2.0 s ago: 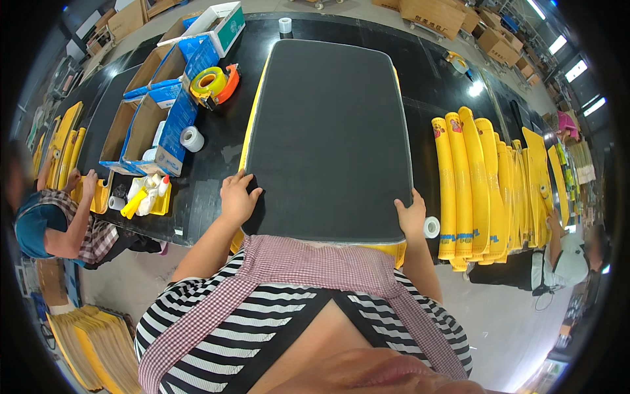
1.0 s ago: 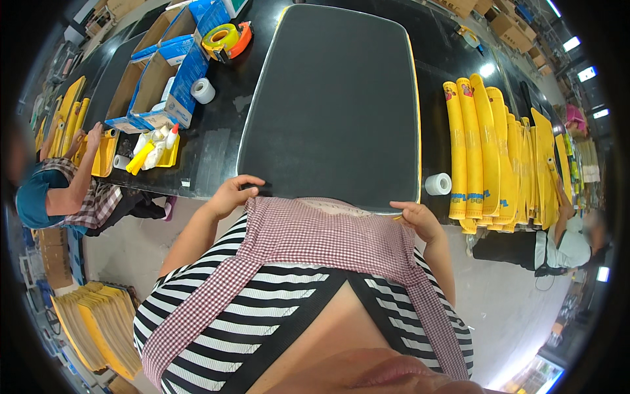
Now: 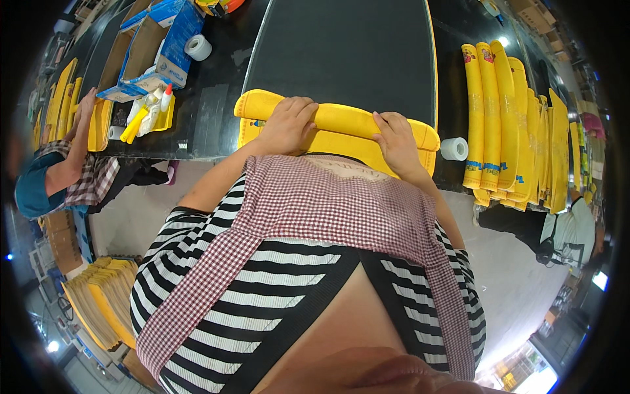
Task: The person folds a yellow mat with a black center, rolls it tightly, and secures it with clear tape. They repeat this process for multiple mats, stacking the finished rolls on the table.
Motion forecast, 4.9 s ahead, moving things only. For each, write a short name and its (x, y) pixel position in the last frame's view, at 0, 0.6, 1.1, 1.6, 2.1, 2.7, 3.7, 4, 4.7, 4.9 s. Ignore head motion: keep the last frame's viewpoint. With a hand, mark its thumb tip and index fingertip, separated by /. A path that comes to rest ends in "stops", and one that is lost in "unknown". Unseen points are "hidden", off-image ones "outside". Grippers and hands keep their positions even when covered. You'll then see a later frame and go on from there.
yellow mat with black backing: (343, 59) (341, 78) (342, 79) (343, 91) (343, 90) (346, 87) (344, 81) (345, 80) (348, 39) (348, 35)
left hand: (316, 127)/(320, 107) (318, 144)/(323, 134) (320, 129)/(320, 128) (319, 127)/(313, 123) (293, 140)/(302, 120) (287, 128)/(280, 123) (286, 125)/(273, 118) (282, 120)/(263, 117) (284, 132)/(280, 125) (285, 116)/(280, 110)
right hand: (375, 135)/(376, 116) (367, 153)/(364, 142) (368, 142)/(366, 141) (368, 140)/(373, 136) (389, 152)/(376, 137) (393, 141)/(391, 138) (395, 143)/(401, 144) (394, 144)/(400, 145) (391, 153)/(400, 150) (394, 138)/(400, 135)

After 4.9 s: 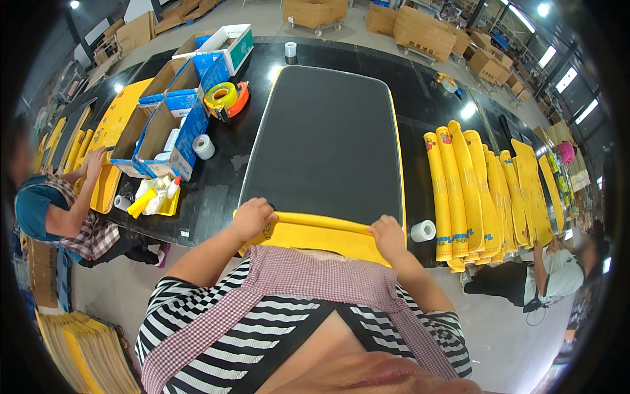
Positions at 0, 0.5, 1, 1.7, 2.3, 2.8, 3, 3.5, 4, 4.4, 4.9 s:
yellow mat with black backing: (326, 146) (325, 157) (326, 143) (329, 146) (325, 183) (318, 184) (320, 184) (324, 137) (336, 116) (321, 210) (318, 214)
left hand: (275, 218)/(271, 213) (281, 237)/(285, 210) (309, 160)/(305, 145) (301, 174)/(298, 160) (248, 201)/(241, 191) (253, 202)/(248, 192) (275, 206)/(276, 193) (337, 130)/(334, 119) (326, 132)/(327, 118) (290, 225)/(297, 201) (243, 201)/(235, 192)
right hand: (369, 232)/(373, 229) (362, 249)/(365, 227) (369, 176)/(371, 165) (358, 181)/(365, 172) (393, 226)/(395, 218) (376, 231)/(376, 217) (350, 228)/(349, 211) (338, 147)/(343, 129) (359, 138)/(366, 123) (350, 242)/(356, 220) (394, 244)/(404, 232)

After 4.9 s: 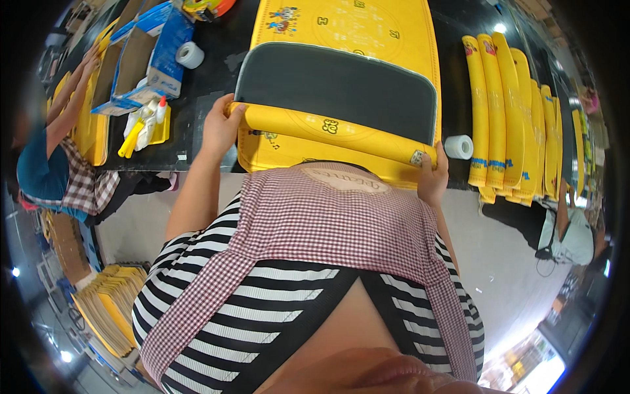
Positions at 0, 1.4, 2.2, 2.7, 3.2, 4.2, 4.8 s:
yellow mat with black backing: (335, 113) (332, 93) (342, 114) (348, 115) (347, 114) (336, 113) (337, 124)
roll of clear tape: (459, 147) (459, 147) (459, 147) (459, 147) (459, 151) (358, 115) (344, 153)
left hand: (241, 106)/(232, 97) (326, 107)/(322, 77) (324, 133)/(325, 105) (344, 135)/(354, 99) (346, 136)/(355, 99) (354, 111)/(357, 104) (333, 84)/(324, 76)
right hand: (425, 156)/(437, 143) (416, 102)/(426, 83) (373, 136)/(377, 110) (464, 127)/(466, 110) (464, 152)/(470, 141) (350, 102)/(365, 63) (346, 145)/(356, 95)

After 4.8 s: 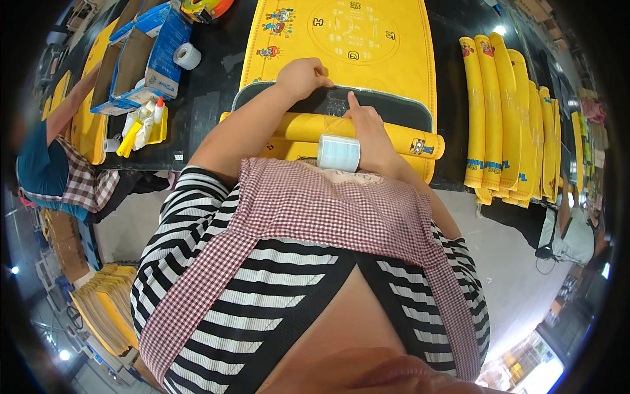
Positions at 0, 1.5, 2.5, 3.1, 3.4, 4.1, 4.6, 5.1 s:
yellow mat with black backing: (333, 125) (334, 50) (321, 15) (356, 50) (446, 70) (530, 132) hidden hidden
roll of clear tape: (339, 154) (347, 61) (328, 9) (379, 79) (468, 115) (530, 142) (456, 149) (459, 138)
left hand: (330, 85)/(322, 77) (327, 65)/(325, 40) (312, 24)/(308, 8) (359, 50)/(339, 40) (409, 76)/(412, 54) (270, 160)/(278, 148) (272, 168)/(283, 157) (281, 163)/(282, 155)
right hand: (342, 146)/(352, 96) (339, 74)/(338, 54) (322, 24)/(320, 11) (367, 83)/(358, 73) (456, 99)/(448, 89) (530, 141)/(531, 137) (462, 151)/(466, 149) (429, 150)/(436, 142)

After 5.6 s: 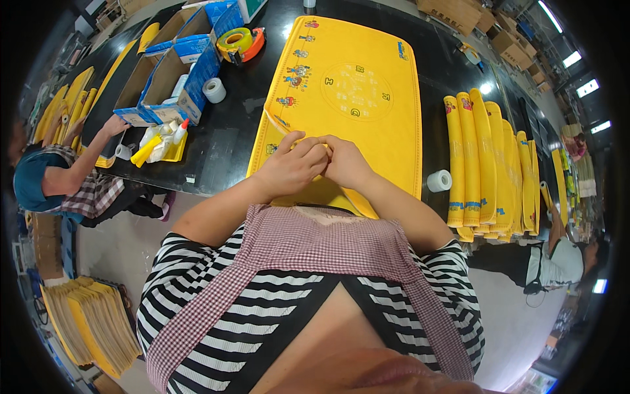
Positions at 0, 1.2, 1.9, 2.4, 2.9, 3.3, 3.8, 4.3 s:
yellow mat with black backing: (345, 110) (501, 86) (492, 125) (380, 97) outside (347, 105) (341, 114) (343, 112)
left hand: (313, 165)/(325, 157) (395, 185)/(404, 156) (390, 73)/(399, 77) outside unknown
right hand: (317, 160)/(317, 147) (583, 110)/(582, 95) (575, 191)/(567, 166) (492, 76)/(483, 74) (547, 50)/(537, 34) (399, 196)/(400, 190) (412, 201)/(410, 204) (405, 200)/(394, 211)

